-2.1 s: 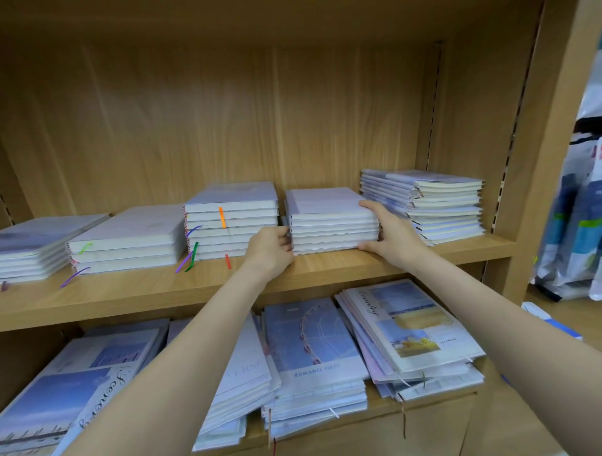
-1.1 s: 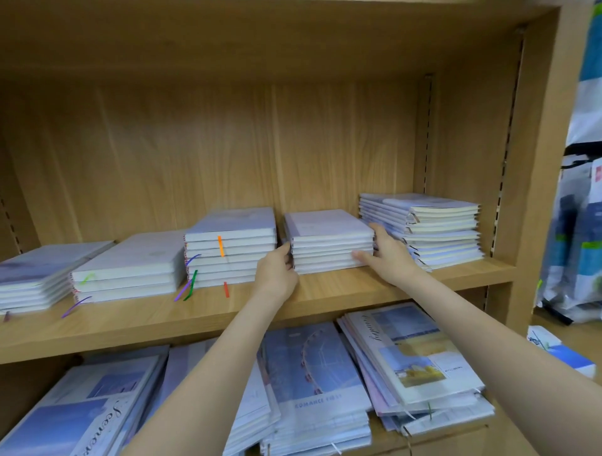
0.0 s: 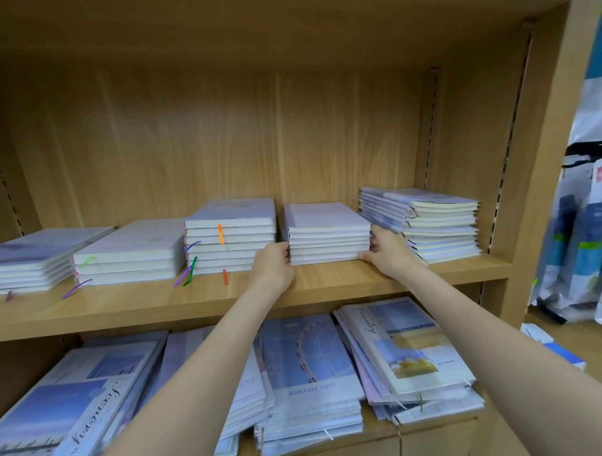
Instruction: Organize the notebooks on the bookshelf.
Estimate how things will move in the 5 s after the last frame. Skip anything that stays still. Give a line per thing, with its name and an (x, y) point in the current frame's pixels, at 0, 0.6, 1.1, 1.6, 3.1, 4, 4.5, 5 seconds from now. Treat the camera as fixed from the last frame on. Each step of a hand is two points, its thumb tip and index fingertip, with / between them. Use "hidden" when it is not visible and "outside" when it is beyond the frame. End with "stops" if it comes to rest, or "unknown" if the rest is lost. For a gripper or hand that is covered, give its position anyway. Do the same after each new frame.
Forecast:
tall stack of cream-edged notebooks: (422, 222) (422, 222) (421, 223) (423, 228) (432, 238) stops
left hand: (286, 265)/(296, 250) (424, 260)/(401, 243) (398, 250)/(379, 211) (385, 261)/(385, 215) (382, 271)/(386, 253) (393, 246)/(384, 235) (392, 263)/(384, 240) (393, 254)/(387, 236)
right hand: (355, 255)/(360, 233) (473, 247)/(479, 214) (447, 243)/(474, 208) (444, 250)/(471, 216) (450, 279)/(468, 252) (454, 251)/(462, 238) (452, 264)/(464, 243) (457, 264)/(473, 234)

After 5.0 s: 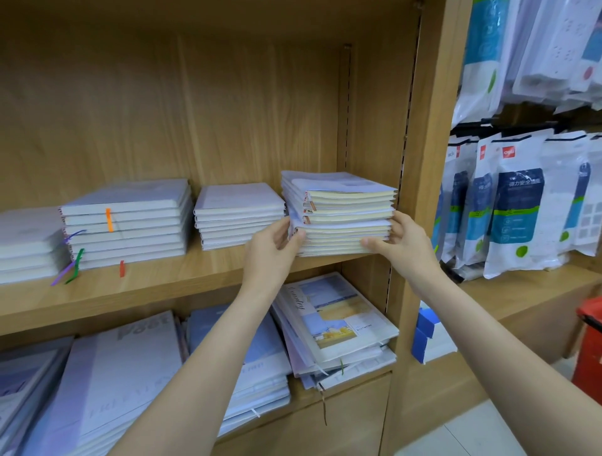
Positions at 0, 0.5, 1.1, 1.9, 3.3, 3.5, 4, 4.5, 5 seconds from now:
left hand: (302, 231)/(297, 214) (296, 223)/(291, 214) (293, 247)/(290, 217) (289, 252)/(291, 215) (303, 229)/(306, 209) (305, 229)/(300, 204) (295, 215)/(293, 204) (298, 232)/(294, 207) (298, 213)/(295, 186)
right hand: (361, 236)/(377, 207) (370, 225)/(375, 212) (362, 236)/(377, 211) (355, 250)/(380, 214) (353, 223)/(381, 188) (355, 224)/(382, 187) (360, 211)/(377, 187) (354, 227)/(382, 186) (365, 207)/(378, 187)

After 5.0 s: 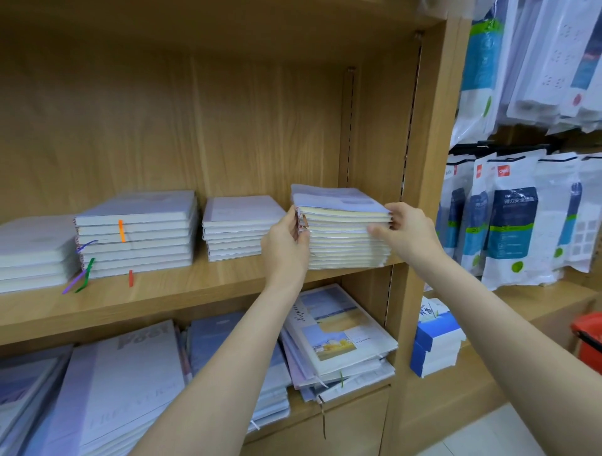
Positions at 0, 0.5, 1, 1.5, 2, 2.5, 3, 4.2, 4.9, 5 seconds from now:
tall stack of cream-edged notebooks: (340, 226) (341, 225) (341, 225) (342, 226) (341, 226) (341, 227) (339, 226) (333, 212) stops
left hand: (304, 228)/(301, 202) (312, 222)/(314, 202) (301, 215)/(299, 200) (308, 243)/(305, 215) (307, 254)/(299, 213) (313, 237)/(298, 199) (297, 270)/(293, 221) (309, 233)/(310, 218) (318, 235)/(307, 198) (323, 238)/(310, 196)
right hand: (367, 223)/(380, 204) (373, 215)/(388, 197) (377, 212)/(386, 199) (364, 232)/(383, 200) (356, 242)/(378, 200) (356, 238)/(381, 198) (368, 266)/(374, 203) (367, 228)/(366, 186) (374, 230)/(376, 191) (376, 230)/(369, 193)

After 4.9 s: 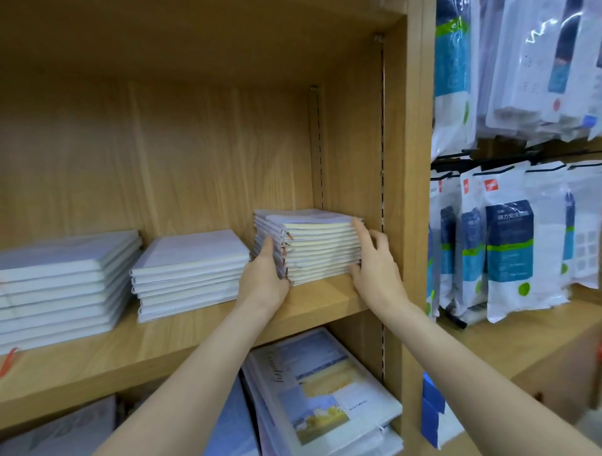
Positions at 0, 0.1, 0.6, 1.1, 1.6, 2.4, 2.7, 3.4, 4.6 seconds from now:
left hand: (287, 274)/(271, 229) (293, 277)/(274, 226) (279, 289)/(265, 243) (223, 316)/(223, 274) outside outside outside outside unknown
right hand: (355, 262)/(352, 215) (357, 262)/(344, 218) (354, 268)/(327, 227) (338, 301)/(319, 249) outside outside outside outside outside

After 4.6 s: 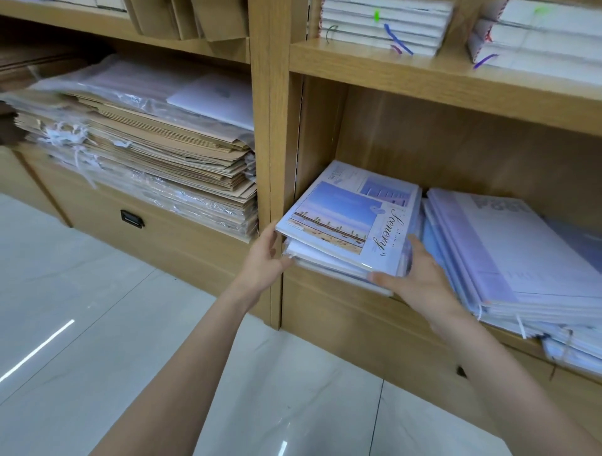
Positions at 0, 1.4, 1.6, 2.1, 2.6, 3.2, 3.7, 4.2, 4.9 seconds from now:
stack of Scenery beach-cover notebooks: (350, 224) (363, 221) (361, 221) (354, 220) (354, 221) (358, 219) (356, 219) (357, 217) (360, 216)
left hand: (295, 259)/(288, 219) (300, 243)/(305, 210) (303, 244)/(298, 211) (301, 247)/(285, 213) (287, 243)/(287, 212) (294, 243)/(291, 225) (295, 248)/(292, 227) (291, 259)/(287, 232) (289, 248)/(284, 237)
right hand: (364, 273)/(396, 231) (385, 257)/(396, 248) (383, 262)/(397, 245) (382, 277)/(406, 241) (380, 277)/(404, 239) (381, 267)/(396, 229) (381, 274)/(397, 231) (385, 271)/(396, 232) (388, 267)/(398, 231)

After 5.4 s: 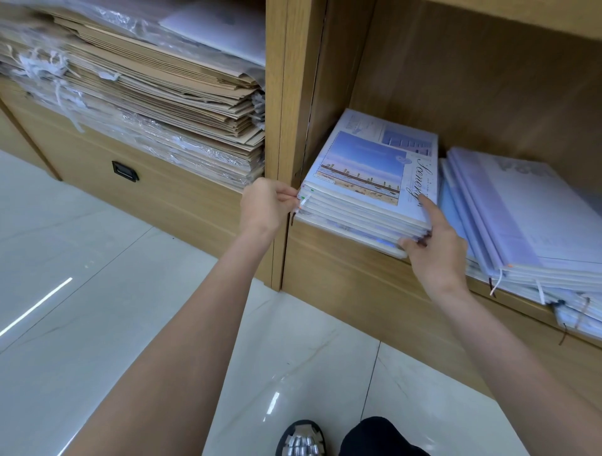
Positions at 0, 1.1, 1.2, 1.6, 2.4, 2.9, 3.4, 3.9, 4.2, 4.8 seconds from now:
stack of Scenery beach-cover notebooks: (371, 180) (369, 180) (369, 181) (369, 179) (370, 178) (369, 178) (371, 165) (367, 159) (366, 162) (371, 161)
left hand: (296, 201)/(294, 193) (290, 228)/(296, 195) (289, 221)/(294, 197) (292, 217)/(291, 201) (312, 227)/(302, 177) (304, 227)/(303, 186) (336, 239)/(332, 208) (348, 234)/(324, 190) (351, 218)/(316, 179) (354, 211)/(321, 161)
right hand: (401, 237)/(421, 191) (394, 253)/(417, 196) (401, 252)/(420, 195) (402, 248)/(421, 193) (390, 228)/(432, 185) (390, 224)/(422, 174) (391, 232)/(389, 173) (377, 219)/(394, 162) (377, 208)/(406, 161) (389, 207)/(418, 170)

